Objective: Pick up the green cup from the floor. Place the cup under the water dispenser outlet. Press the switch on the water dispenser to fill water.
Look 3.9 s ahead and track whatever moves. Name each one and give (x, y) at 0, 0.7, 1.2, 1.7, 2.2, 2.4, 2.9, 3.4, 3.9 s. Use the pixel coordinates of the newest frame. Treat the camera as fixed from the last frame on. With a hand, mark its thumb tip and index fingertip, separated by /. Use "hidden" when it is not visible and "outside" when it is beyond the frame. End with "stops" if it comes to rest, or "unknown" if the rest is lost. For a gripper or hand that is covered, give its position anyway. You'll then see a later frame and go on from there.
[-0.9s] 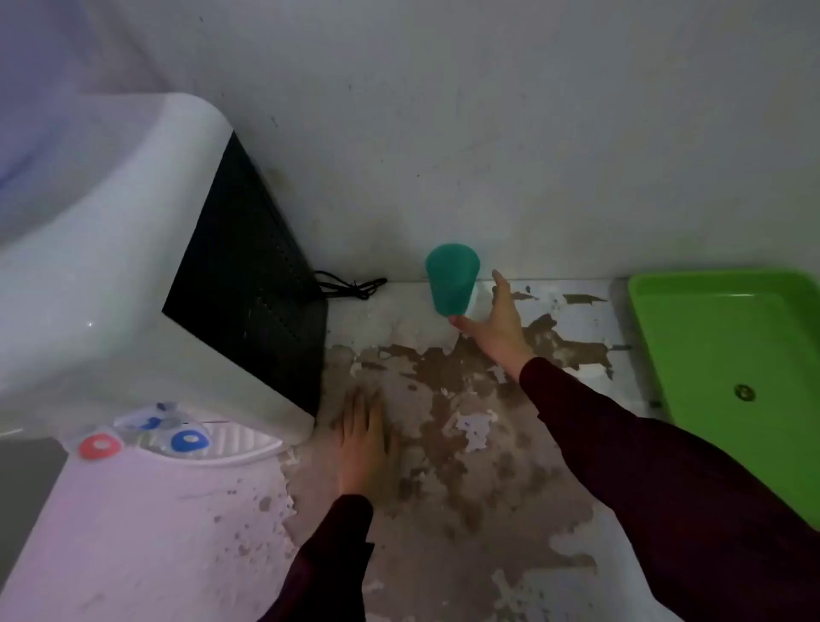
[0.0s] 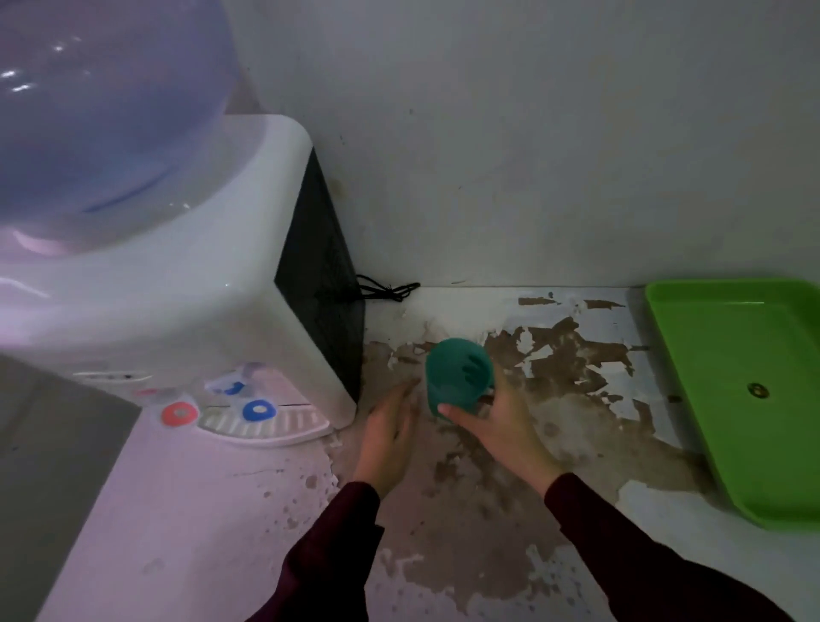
green plastic cup: (459, 378) (253, 470) (251, 431) stops
blue dispenser tap lever: (258, 409) (258, 409) (258, 409) (258, 409) (258, 409) (255, 416) (213, 425) stops
left hand: (417, 399)/(418, 379) (275, 493)/(247, 455) (275, 450)/(243, 409) (230, 459)/(202, 424) (231, 406)/(233, 409) (229, 415)/(232, 422) (184, 424)/(209, 440) (178, 424)/(211, 432) (181, 423)/(212, 431)
right hand: (435, 406)/(460, 356) (297, 462)/(308, 417) (291, 412)/(315, 374) (305, 383)/(320, 351) (185, 260)/(180, 233) (188, 263)/(183, 236) (184, 265)/(181, 236) stops

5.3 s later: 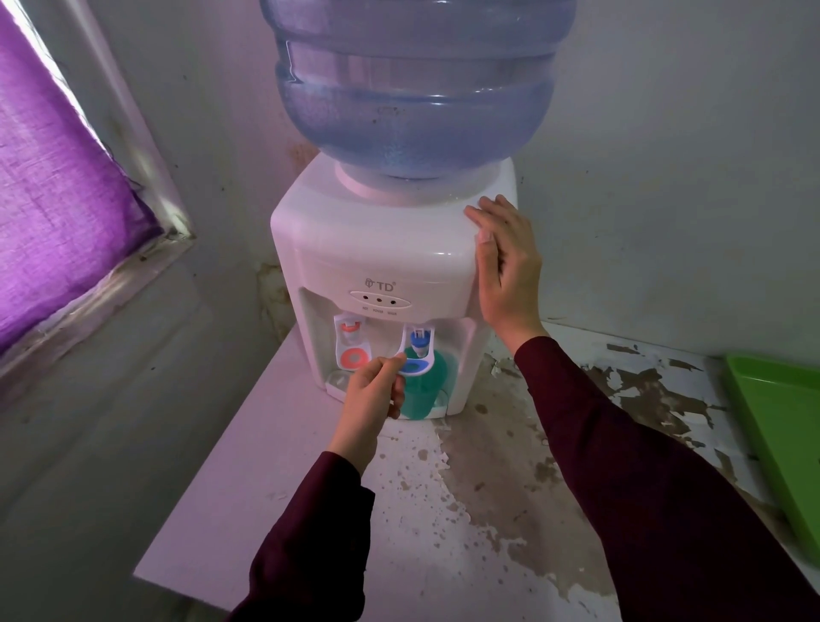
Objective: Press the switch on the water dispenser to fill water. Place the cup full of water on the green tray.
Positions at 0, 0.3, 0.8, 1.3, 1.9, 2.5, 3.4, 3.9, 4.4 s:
green plastic cup: (422, 386) (422, 386) (422, 386) (422, 386) (422, 386) (420, 382) (516, 432) outside outside
left hand: (401, 356)/(411, 370) (403, 357)/(413, 371) (401, 359)/(408, 371) (401, 363)/(409, 373) (409, 367)/(407, 376) (441, 398)/(410, 358) (544, 466)/(515, 409) outside outside
right hand: (487, 228)/(471, 213) (487, 230)/(471, 214) (487, 230)/(471, 213) (486, 229)/(470, 212) (485, 231)/(469, 215) (479, 248)/(483, 221) (493, 461)/(515, 423) (804, 467)/outside outside

